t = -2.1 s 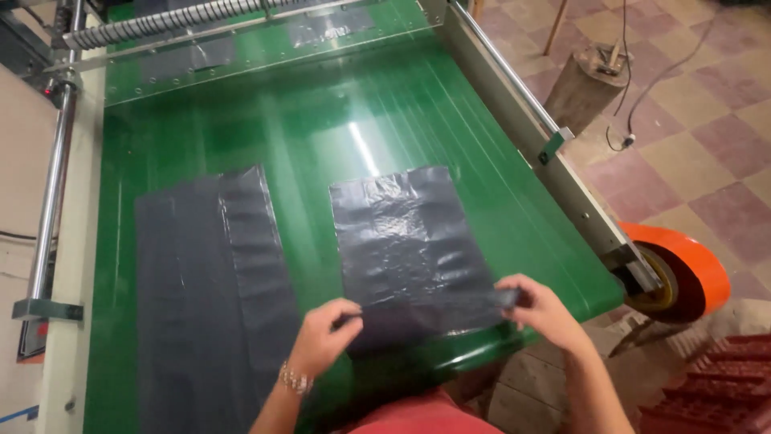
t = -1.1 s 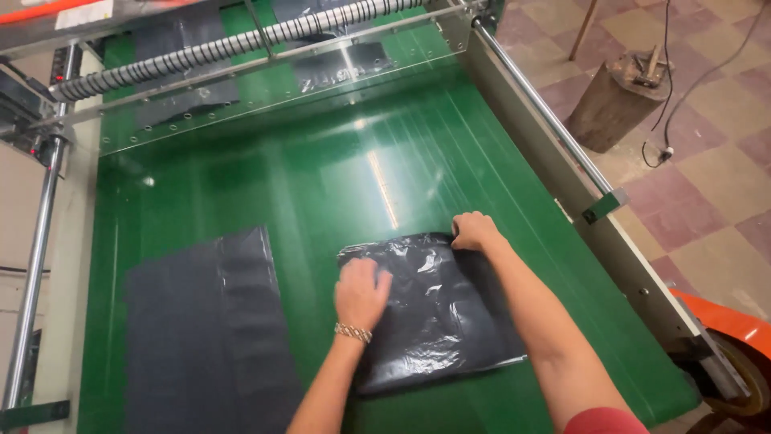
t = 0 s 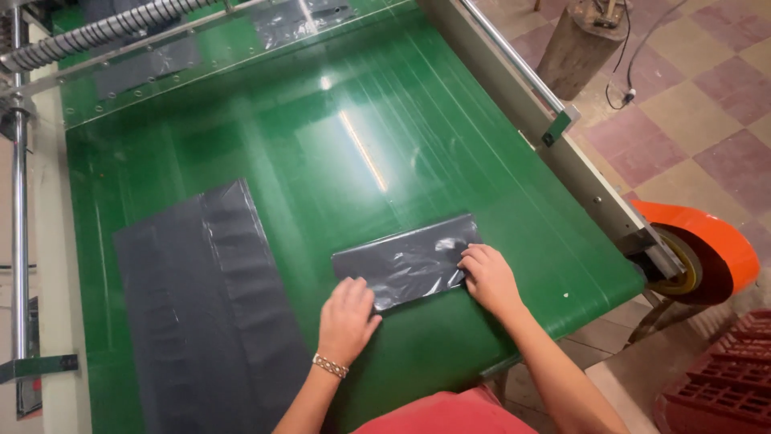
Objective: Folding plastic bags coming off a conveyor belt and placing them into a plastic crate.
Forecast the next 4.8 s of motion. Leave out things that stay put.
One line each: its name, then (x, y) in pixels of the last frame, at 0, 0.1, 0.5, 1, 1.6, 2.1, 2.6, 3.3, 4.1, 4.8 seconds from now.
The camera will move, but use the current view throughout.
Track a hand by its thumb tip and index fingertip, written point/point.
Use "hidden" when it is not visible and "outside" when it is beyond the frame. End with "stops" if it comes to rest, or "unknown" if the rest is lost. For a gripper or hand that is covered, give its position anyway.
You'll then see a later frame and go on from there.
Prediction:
black plastic bag: (406, 263) (407, 262) (424, 283) (435, 276) (432, 269) stops
black plastic bag: (211, 319) (211, 319) (211, 319) (211, 319) (211, 319) (233, 327) (236, 320) (273, 321) (284, 310) (276, 326)
left hand: (378, 317)/(369, 294) (373, 304)/(374, 309) (423, 322)/(406, 326) (401, 262)/(393, 272) (389, 311)/(373, 296) outside/(285, 433) outside (140, 378)/(134, 370) (186, 297)/(179, 299) (167, 384)/(138, 375)
right hand: (469, 273)/(461, 267) (467, 283)/(458, 267) (418, 334)/(404, 329) (452, 302)/(445, 291) (450, 312)/(451, 306) (313, 410)/(309, 403) (272, 421)/(269, 430) (287, 325)/(289, 316) (263, 247)/(269, 231) (292, 352)/(288, 358)

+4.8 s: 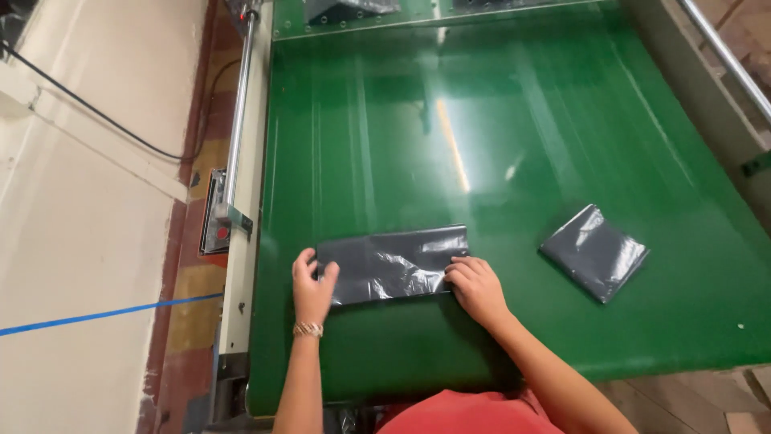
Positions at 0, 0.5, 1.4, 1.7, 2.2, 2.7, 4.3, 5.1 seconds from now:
black plastic bag: (594, 252) (594, 252) (594, 252) (594, 252) (599, 250) (592, 255) outside outside
black plastic bag: (393, 264) (405, 281) (431, 281) (546, 273) (588, 252) (587, 257) outside outside
left hand: (336, 267)/(312, 251) (385, 344)/(379, 341) (415, 270)/(407, 268) (530, 256)/(518, 248) (582, 226)/(570, 226) (580, 236)/(565, 223) unknown
right hand: (451, 278)/(448, 281) (392, 340)/(382, 327) (449, 300)/(447, 294) (582, 289)/(616, 259) (630, 261)/(666, 241) (630, 266)/(671, 243) outside outside

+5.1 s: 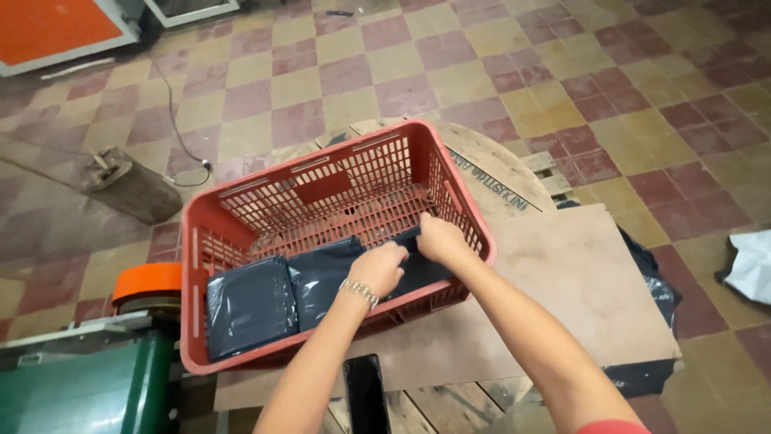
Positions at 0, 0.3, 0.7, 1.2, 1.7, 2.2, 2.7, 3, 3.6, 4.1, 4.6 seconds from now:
left hand: (400, 271)/(404, 257) (403, 278)/(423, 249) (419, 268)/(424, 252) outside outside outside outside outside outside/(344, 412) outside/(340, 411) outside/(341, 411)
right hand: (419, 240)/(425, 227) (444, 360)/(437, 362) (400, 411)/(395, 404) (349, 408)/(384, 357) (341, 404)/(375, 375) outside outside/(375, 409) (379, 403)/(389, 383) (373, 406)/(373, 377) (364, 406)/(359, 377) (369, 403)/(364, 376)

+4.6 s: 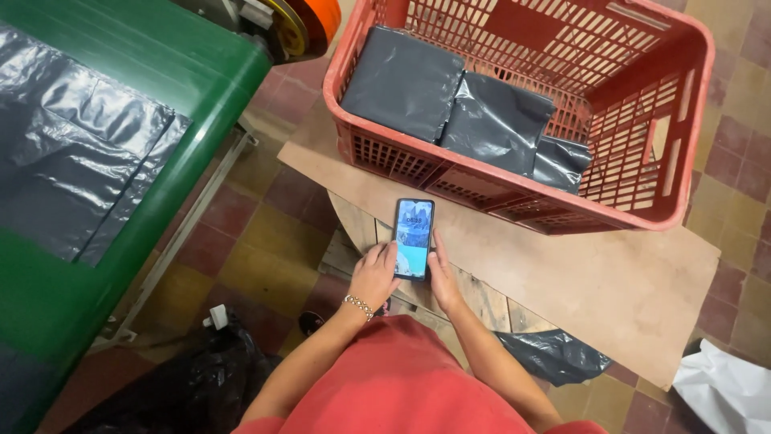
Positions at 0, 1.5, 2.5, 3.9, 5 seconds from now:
black plastic bag: (22, 386) (22, 386) outside outside outside
left hand: (398, 277)/(395, 241) (243, 330)/(222, 312) outside outside outside
right hand: (431, 252)/(435, 229) (307, 320)/(303, 301) outside outside outside

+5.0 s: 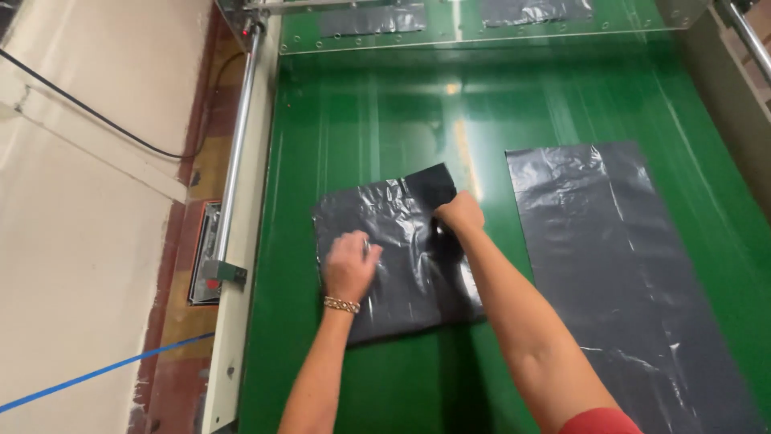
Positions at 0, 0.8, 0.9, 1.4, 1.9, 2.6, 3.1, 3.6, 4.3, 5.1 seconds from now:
black plastic bag: (398, 256) (403, 295) (403, 294) (402, 290) (416, 309) (430, 324) (413, 352) stops
black plastic bag: (614, 283) (614, 283) (614, 283) (614, 283) (614, 283) (614, 283) (585, 266) (591, 264) (596, 258) (547, 295)
left hand: (375, 245)/(365, 236) (325, 306)/(310, 285) (333, 328)/(315, 294) (331, 337)/(339, 327) (373, 376)/(368, 375) (392, 310)/(381, 312) (562, 350)/(559, 322) (646, 391)/(661, 351) (622, 396)/(632, 384) (536, 308)/(540, 300)
right hand: (438, 216)/(452, 208) (486, 280)/(476, 259) (483, 293)/(471, 259) (480, 300)/(472, 300) (402, 381)/(388, 349) (471, 336)/(467, 330) (722, 393)/outside (737, 407)/(741, 411) (756, 364)/(764, 343) (675, 292)/(687, 291)

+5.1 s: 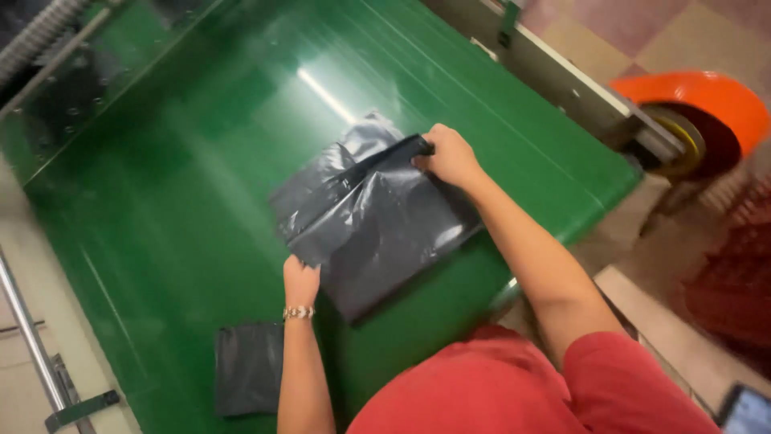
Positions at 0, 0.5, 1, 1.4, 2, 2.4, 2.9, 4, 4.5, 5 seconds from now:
black plastic bag: (249, 368) (249, 368) (249, 368) (249, 368) (249, 368) (249, 368) (249, 368) (256, 395) (563, 431) outside
black plastic bag: (373, 219) (358, 208) (359, 196) (382, 234) (381, 230) (404, 233) (435, 213) (271, 366) (521, 362) outside
left hand: (319, 256)/(322, 247) (296, 219)/(286, 225) (352, 210)/(356, 201) (289, 261)/(315, 249) (359, 295)/(358, 287) (369, 220)/(383, 237) (394, 210)/(382, 206) (238, 375)/(230, 370) outside/(520, 408) outside
right hand: (413, 163)/(423, 155) (374, 152)/(391, 121) (369, 140)/(372, 129) (421, 204)/(424, 203) (420, 253)/(386, 234) (420, 273)/(405, 269) (433, 225)/(434, 220) (252, 402)/(241, 337) (602, 423)/(613, 411) outside

